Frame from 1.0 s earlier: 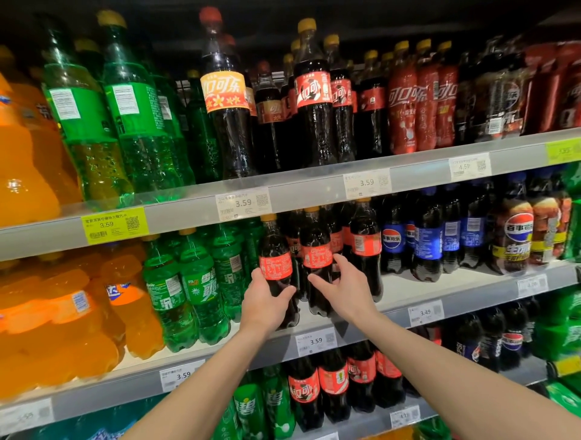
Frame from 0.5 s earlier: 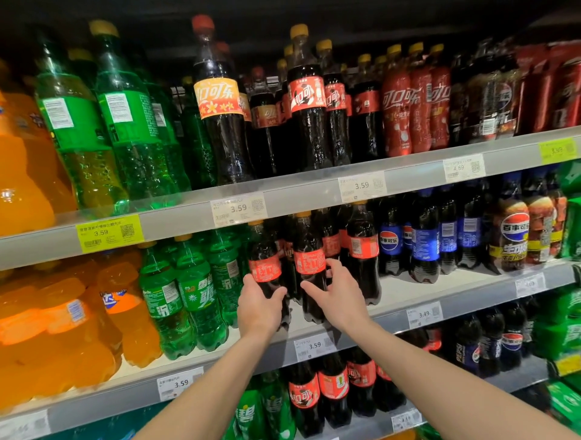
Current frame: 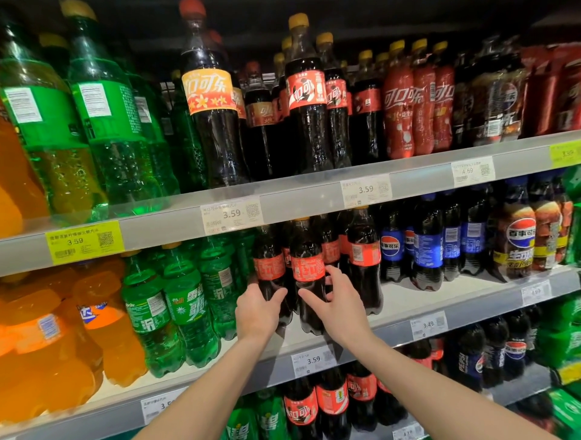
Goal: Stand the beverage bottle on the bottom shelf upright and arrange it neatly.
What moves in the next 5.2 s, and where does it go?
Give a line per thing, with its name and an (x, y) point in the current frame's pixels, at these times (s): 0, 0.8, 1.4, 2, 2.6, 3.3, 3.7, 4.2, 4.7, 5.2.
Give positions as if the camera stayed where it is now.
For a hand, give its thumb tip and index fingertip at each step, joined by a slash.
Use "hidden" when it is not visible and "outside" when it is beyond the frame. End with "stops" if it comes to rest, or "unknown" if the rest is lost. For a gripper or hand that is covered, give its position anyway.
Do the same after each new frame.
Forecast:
small cola bottle with red label and yellow cap: (271, 272) (282, 281) (282, 281) (282, 281) (282, 281) (282, 281) (282, 281) (282, 281) (282, 281) hidden
small cola bottle with red label and yellow cap: (309, 274) (283, 285) (269, 288) (270, 287) (272, 286) (267, 287) stops
small cola bottle with red label and yellow cap: (365, 259) (365, 259) (365, 259) (365, 259) (365, 259) (365, 259) (365, 259) (364, 259) (328, 272) (299, 277)
small cola bottle with red label and yellow cap: hidden hidden (298, 266) (330, 274) (315, 275) (298, 264) (299, 262) (300, 262) (300, 262) hidden
left hand: (284, 285)/(265, 298) (296, 285)/(288, 283) (284, 293)/(269, 282) (292, 294)/(272, 292) (294, 294)/(278, 291) (290, 297)/(274, 291) (290, 296)/(274, 292) (291, 305)/(271, 300) (289, 311)/(274, 303) (289, 312)/(268, 298)
right hand: (302, 287)/(323, 262) (288, 301)/(293, 275) (284, 231)/(295, 237) (318, 243)/(333, 245) (304, 247)/(315, 249) (286, 245)/(307, 224) (303, 266)/(310, 252) (350, 269)/(387, 251) (316, 293)/(336, 284) (322, 276)/(324, 290)

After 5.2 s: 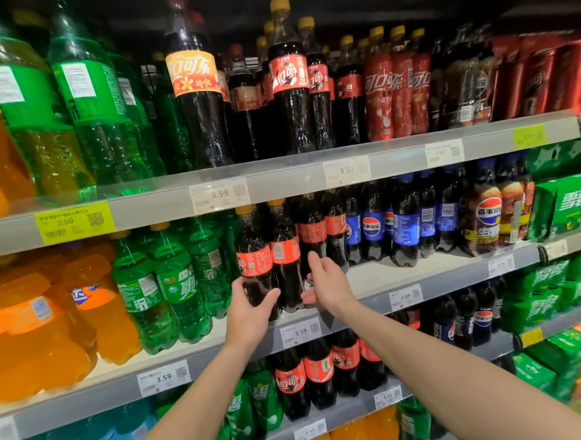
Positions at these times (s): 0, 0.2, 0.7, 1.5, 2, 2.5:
small cola bottle with red label and yellow cap: (255, 266) (255, 265) (256, 264) (255, 265) (256, 264) (269, 263)
small cola bottle with red label and yellow cap: (286, 256) (286, 255) (285, 255) (292, 252) (292, 253) (300, 252)
left hand: (277, 287)/(257, 277) (277, 287)/(256, 275) (276, 287)/(256, 277) (278, 287)/(251, 284) (272, 296)/(256, 297) (284, 295)/(271, 299)
right hand: (308, 254)/(310, 268) (322, 269)/(328, 264) (289, 285)/(294, 276) (290, 283)/(314, 271) (302, 281)/(320, 262) (296, 281)/(308, 271)

